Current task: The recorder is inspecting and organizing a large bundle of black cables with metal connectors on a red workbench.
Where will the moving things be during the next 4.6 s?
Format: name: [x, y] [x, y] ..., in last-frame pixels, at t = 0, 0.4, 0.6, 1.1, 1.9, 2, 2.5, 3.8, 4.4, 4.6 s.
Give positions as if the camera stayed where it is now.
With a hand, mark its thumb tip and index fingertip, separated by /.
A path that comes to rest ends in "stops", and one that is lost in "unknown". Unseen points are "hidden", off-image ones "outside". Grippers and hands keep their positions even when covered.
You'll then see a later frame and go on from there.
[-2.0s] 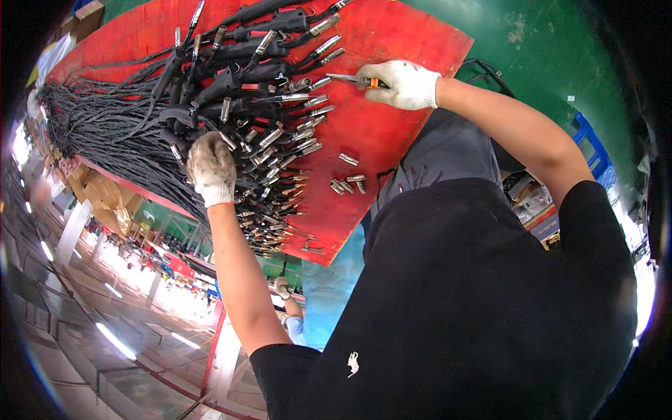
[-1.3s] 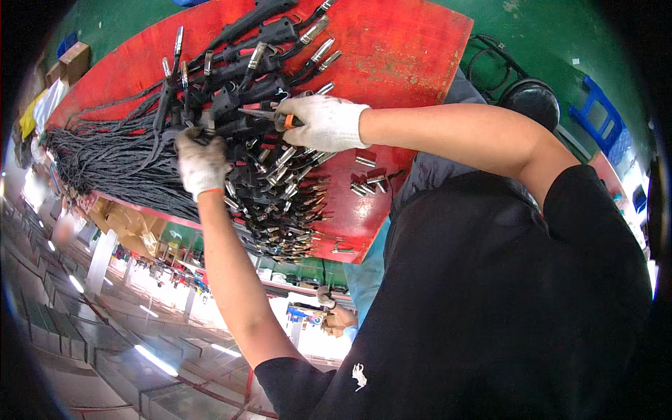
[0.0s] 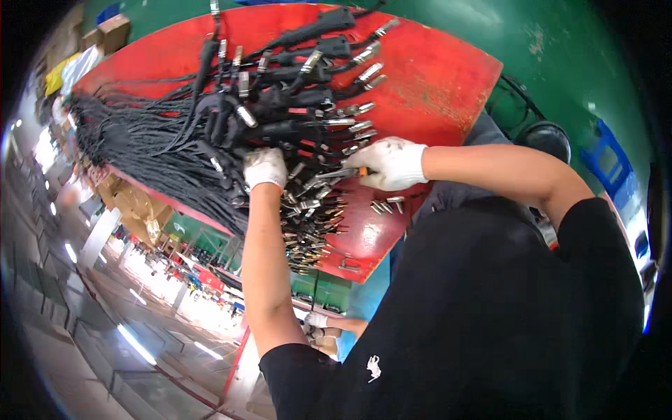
orange-handled needle-nose pliers: [354, 172] [368, 159] [372, 151] [363, 141] [382, 140] [369, 143] [372, 169] [375, 168] [371, 148] [365, 161]
black welding torch with red trigger: hidden hidden hidden [241, 158] [274, 162] [266, 163] [272, 161] [276, 161] [267, 145] [261, 144]
silver metal torch nozzle: hidden hidden hidden hidden hidden hidden [322, 166] [331, 150] [334, 126] [329, 116]
left hand: [274, 160]/[274, 158] [283, 170]/[281, 167] [290, 173]/[289, 170] [311, 155]/[295, 147] [333, 173]/[322, 176] [325, 173]/[316, 170] [326, 176]/[318, 166] [325, 171]/[318, 153] [291, 132]/[300, 146] [277, 128]/[291, 126]
right hand: [366, 184]/[352, 174] [377, 169]/[365, 157] [378, 163]/[367, 147] [372, 153]/[359, 136] [388, 156]/[380, 141] [377, 161]/[369, 145] [380, 189]/[371, 171] [386, 190]/[382, 177] [389, 169]/[385, 157] [386, 175]/[380, 161]

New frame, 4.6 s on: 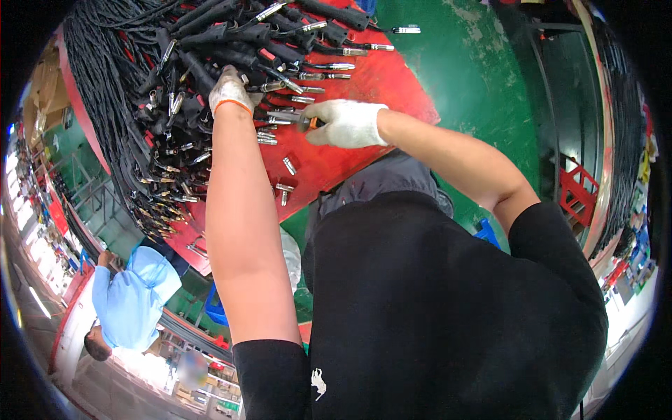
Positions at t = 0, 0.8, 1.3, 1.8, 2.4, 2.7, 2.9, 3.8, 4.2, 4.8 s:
orange-handled needle-nose pliers: [302, 121] [312, 103] [311, 101] [366, 140] [333, 172] [317, 129] [318, 125] [298, 142] [292, 143] [308, 129]
black welding torch with red trigger: [212, 65] [216, 75] [220, 66] [212, 78] [214, 70] [212, 72] [221, 74] [228, 79] stops
silver metal torch nozzle: [273, 86] [265, 98] [270, 99] [322, 134] [301, 167] stops
left hand: [237, 60]/[246, 69] [225, 70]/[231, 74] [233, 67]/[239, 68] [216, 79]/[227, 87] [218, 72]/[229, 81] [217, 77]/[232, 90] [220, 79]/[243, 94] [222, 95]/[252, 82] stops
right hand: [315, 139]/[312, 130] [326, 125]/[320, 118] [328, 119]/[329, 113] [378, 152]/[381, 150] [353, 178]/[349, 172] [317, 148]/[317, 147] [315, 141]/[321, 138] [299, 151]/[286, 162] [295, 152]/[281, 162] [307, 141]/[317, 152]

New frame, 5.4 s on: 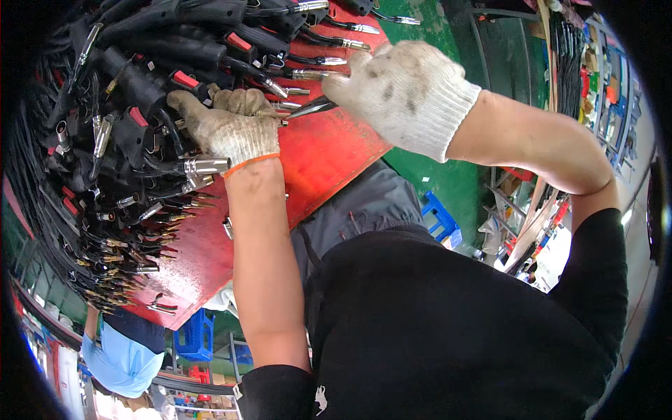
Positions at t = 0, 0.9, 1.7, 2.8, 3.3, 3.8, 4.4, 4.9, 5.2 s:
orange-handled needle-nose pliers: [323, 103] [305, 108] [286, 115] [253, 83] [269, 75] [286, 77] [295, 70] [325, 103] [315, 93]
black welding torch with red trigger: [176, 80] [176, 79] [179, 74] [209, 59] [218, 53] [219, 49] [228, 40] [217, 45] [219, 46]
left hand: [167, 98]/[215, 95] [164, 98]/[213, 95] [243, 94]/[261, 86] [268, 106]/[283, 93] [286, 100]/[311, 93] [259, 112]/[280, 98] [300, 93]/[304, 78] [279, 85]/[297, 89] [277, 89]/[298, 85]
right hand: [368, 97]/[359, 84] [291, 106]/[302, 137] [308, 117]/[312, 106] [260, 119]/[274, 102] [275, 103]/[285, 96] [290, 112]/[309, 103] [309, 85]/[309, 77] [298, 87]/[302, 98] [288, 87]/[287, 96]

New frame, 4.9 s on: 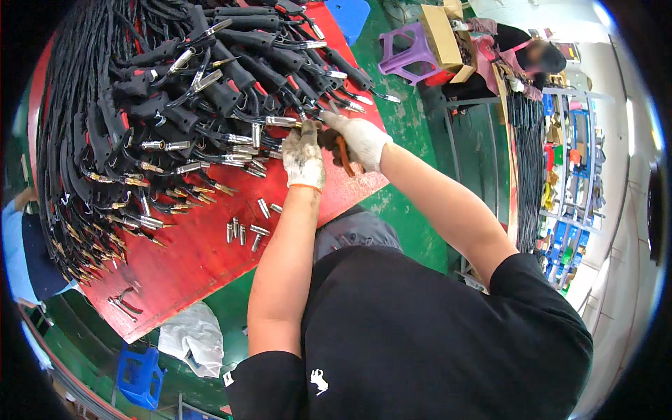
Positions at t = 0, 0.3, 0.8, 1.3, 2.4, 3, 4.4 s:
orange-handled needle-nose pliers: [338, 136] [333, 129] [329, 126] [340, 150] [327, 136] [344, 150] [339, 133]
right hand: [325, 121]/[323, 131] [317, 120]/[313, 129] [322, 129]/[327, 118] [330, 121]/[322, 142] [336, 132]/[326, 120] [332, 124]/[327, 139] [322, 125]/[323, 135]

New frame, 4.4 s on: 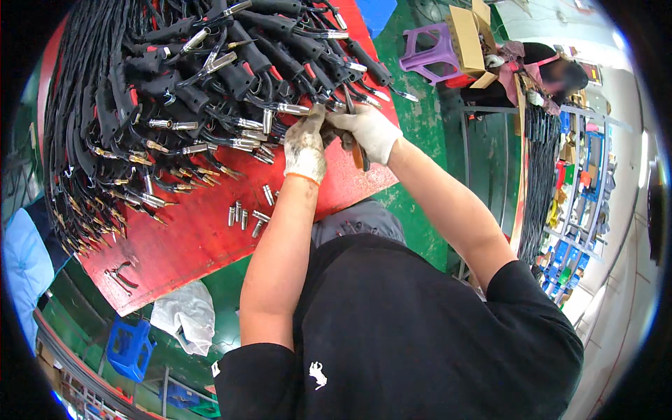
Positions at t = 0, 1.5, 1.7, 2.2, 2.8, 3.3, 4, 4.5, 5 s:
orange-handled needle-nose pliers: [353, 126] [361, 140] [353, 134] [335, 122] [352, 117] [356, 118] [333, 120] [355, 118] [355, 129]
left hand: [324, 107]/[330, 111] [329, 113]/[332, 119] [330, 115]/[330, 123] [329, 113]/[330, 121] [335, 117]/[333, 123] [330, 112]/[333, 126] [321, 114]/[324, 117] [318, 101]/[332, 109] [323, 115]/[328, 120]
right hand: [336, 116]/[336, 126] [346, 118]/[341, 133] [336, 115]/[332, 127] [336, 126]/[338, 124] [337, 120]/[336, 123] [342, 122]/[342, 128] [333, 125]/[341, 123] [343, 125]/[352, 126] [335, 110]/[332, 130]

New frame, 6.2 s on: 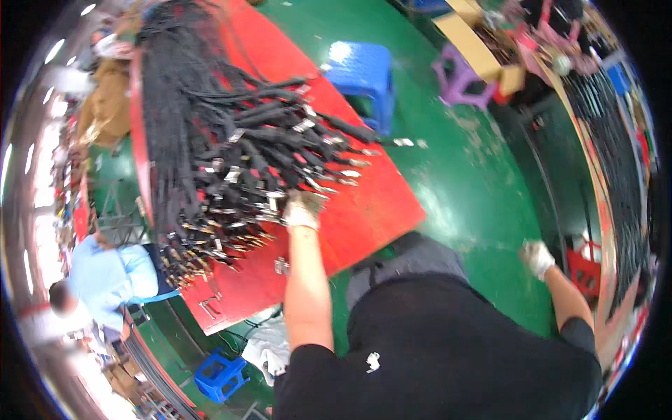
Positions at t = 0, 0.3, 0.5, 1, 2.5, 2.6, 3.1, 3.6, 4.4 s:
orange-handled needle-nose pliers: [531, 255] [522, 222] [510, 216] [527, 215] [491, 221] [488, 223] [495, 219] [462, 234] [478, 250]
black welding torch with red trigger: [289, 171] [276, 178] [294, 177] stops
long thin metal wire: [452, 244] [470, 166] [475, 150] [489, 149] [385, 214] [387, 215] [376, 208] [391, 227] [392, 242]
left hand: [276, 214]/[277, 219] [306, 203]/[299, 204] [401, 196]/[376, 176] [377, 143]/[358, 124] [452, 214]/[450, 213] [457, 215]/[457, 213] [424, 224]/[417, 223] [438, 230]/[432, 235] [465, 256]/[468, 246]
right hand: [512, 235]/[513, 239] [513, 215]/[511, 217] [499, 220]/[496, 219] [515, 219]/[504, 214] [491, 194]/[483, 206] [490, 194]/[480, 204] [492, 190]/[482, 185] [453, 208]/[446, 217] [475, 230]/[462, 232]

